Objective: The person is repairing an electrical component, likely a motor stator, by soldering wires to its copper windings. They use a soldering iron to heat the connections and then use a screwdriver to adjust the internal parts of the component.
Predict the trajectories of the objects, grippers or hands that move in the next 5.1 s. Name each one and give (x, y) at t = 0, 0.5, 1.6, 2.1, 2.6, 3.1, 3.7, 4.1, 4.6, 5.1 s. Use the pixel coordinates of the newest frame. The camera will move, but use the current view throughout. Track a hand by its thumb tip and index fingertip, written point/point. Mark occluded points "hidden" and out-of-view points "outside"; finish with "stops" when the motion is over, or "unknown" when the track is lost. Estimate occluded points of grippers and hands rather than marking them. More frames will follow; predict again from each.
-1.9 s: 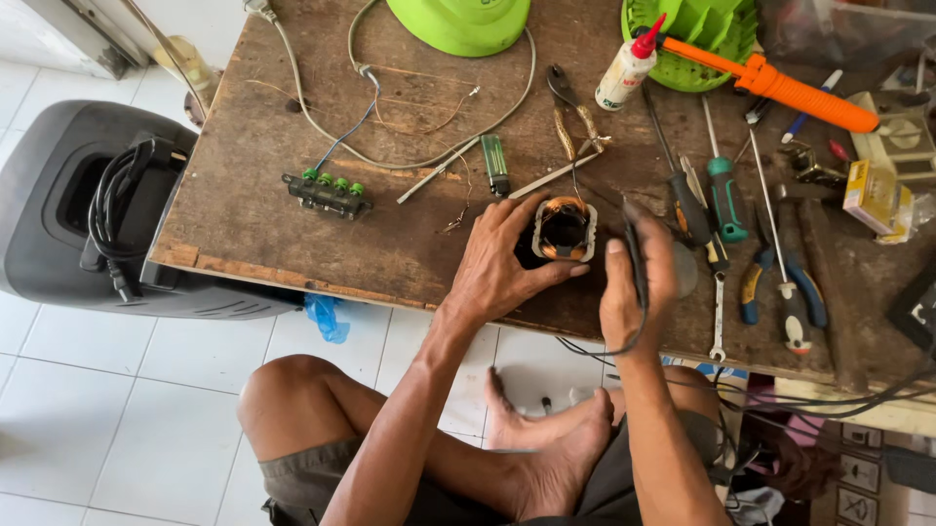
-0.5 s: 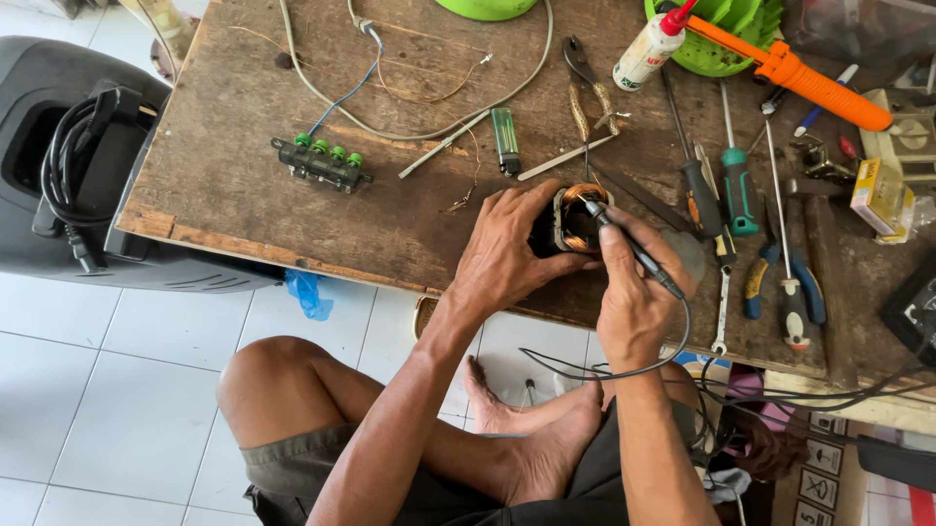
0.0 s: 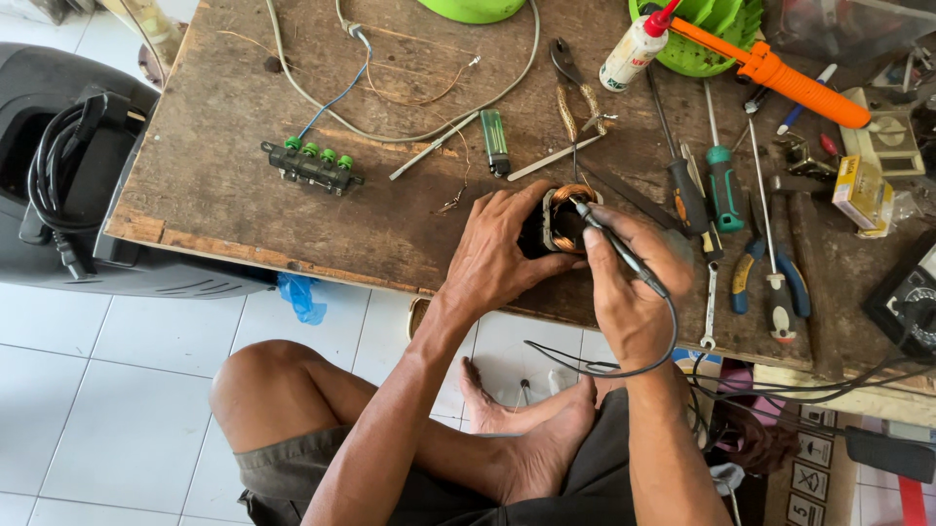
black corded soldering iron: (619, 247) (585, 225) (642, 222) (635, 229) (623, 234) (626, 241) (673, 267) (609, 253) (604, 248) (604, 246)
right hand: (590, 227)/(595, 215) (563, 193)/(573, 181) (608, 210)/(597, 184) (604, 217)/(603, 203) (600, 208)/(606, 206) (612, 207)/(613, 212) (649, 236)/(651, 205) (585, 239)/(595, 221) (583, 232)/(590, 223) (585, 230)/(593, 221)

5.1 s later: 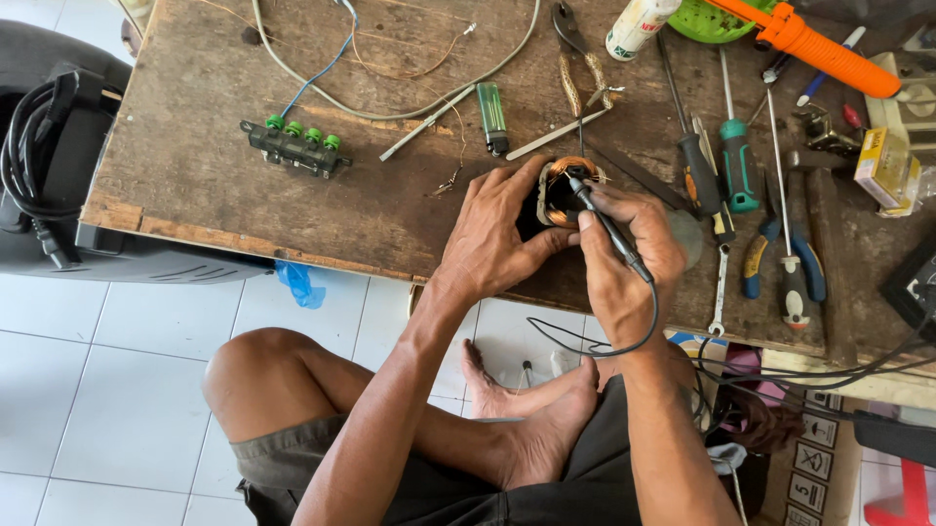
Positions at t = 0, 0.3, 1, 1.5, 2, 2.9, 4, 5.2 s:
motor stator with copper windings: (565, 193) (567, 193) (565, 194) (565, 192) (568, 197) (573, 210) (566, 205) (563, 204)
black corded soldering iron: (610, 229) (615, 229) (610, 233) (607, 227) (612, 236) (606, 263) (632, 240) (629, 231)
left hand: (579, 241)/(550, 160) (580, 243)/(551, 159) (576, 244)/(549, 162) (575, 242)/(550, 162) (577, 250)/(551, 162) (568, 255)/(564, 183) (583, 255)/(551, 178) (582, 256)/(547, 183)
right hand: (589, 213)/(598, 203) (593, 210)/(600, 199) (581, 214)/(592, 206) (584, 210)/(593, 199) (581, 218)/(589, 207) (575, 220)/(580, 222) (593, 214)/(603, 202) (590, 201)/(604, 197)

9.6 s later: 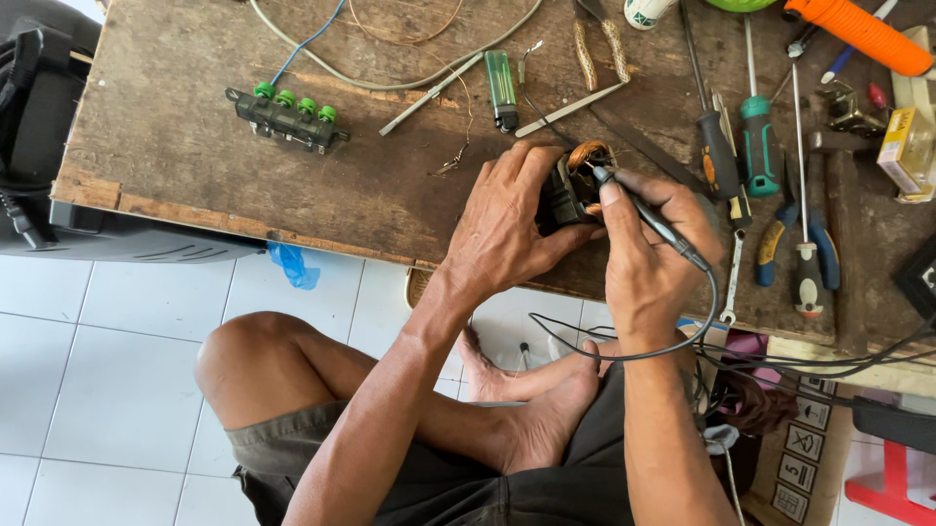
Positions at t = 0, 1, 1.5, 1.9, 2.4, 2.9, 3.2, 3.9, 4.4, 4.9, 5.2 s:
black corded soldering iron: (649, 216) (646, 216) (653, 218) (646, 217) (644, 217) (689, 215) (662, 219) (645, 203) stops
left hand: (596, 238)/(565, 159) (594, 239)/(564, 160) (597, 237)/(565, 161) (594, 237)/(564, 161) (595, 238)/(564, 160) (590, 222)/(566, 133) (607, 240)/(564, 123) (599, 221)/(557, 136) stops
right hand: (607, 187)/(620, 182) (606, 184)/(620, 186) (613, 184)/(625, 184) (604, 188)/(616, 188) (607, 187)/(619, 186) (653, 186)/(660, 173) (637, 198)/(640, 185) (615, 177)/(619, 172) (623, 182)/(628, 174) stops

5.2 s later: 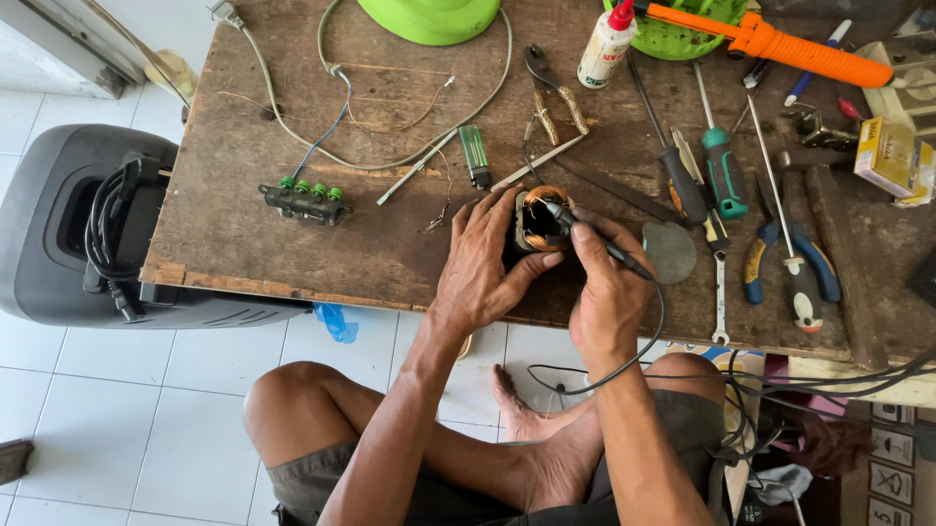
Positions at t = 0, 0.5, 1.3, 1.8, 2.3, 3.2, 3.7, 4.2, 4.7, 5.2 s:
motor stator with copper windings: (543, 218) (548, 222) (556, 233) stops
black corded soldering iron: (603, 243) (641, 231) (624, 175) (636, 185) (640, 187) (636, 190) (646, 191) (642, 180) (655, 191) (606, 231)
left hand: (558, 261)/(519, 191) (563, 265)/(527, 190) (567, 279)/(541, 189) stops
right hand: (577, 226)/(582, 216) (612, 212)/(607, 200) (587, 180)/(595, 180) (601, 184)/(606, 187) (609, 185)/(610, 188) (600, 186)/(604, 189) (604, 187)/(605, 188) (602, 181)/(605, 183) (610, 184)/(609, 181) (579, 212)/(568, 202)

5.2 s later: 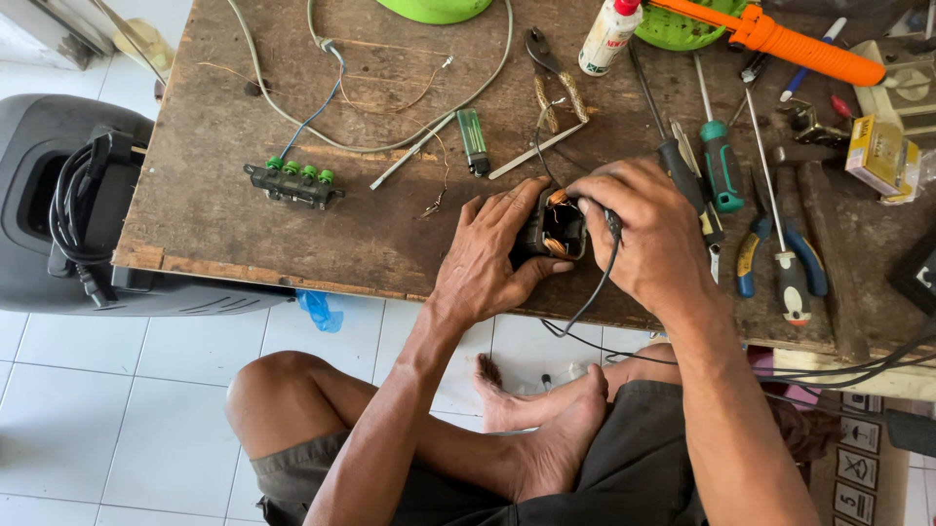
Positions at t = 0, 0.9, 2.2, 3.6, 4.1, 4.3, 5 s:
motor stator with copper windings: (559, 225) (558, 226) (554, 244) (557, 202) (570, 202) stops
black corded soldering iron: (610, 219) (604, 222) (617, 285) (566, 253) stops
left hand: (569, 271)/(546, 179) (570, 273)/(544, 181) (556, 293)/(545, 194) (548, 228)/(527, 173) (558, 217)/(532, 197) (554, 215)/(535, 202) (558, 208)/(554, 199)
right hand: (583, 199)/(572, 189) (582, 199)/(567, 192) (570, 273)/(596, 226) (528, 239)/(585, 178) (559, 227)/(600, 173) stops

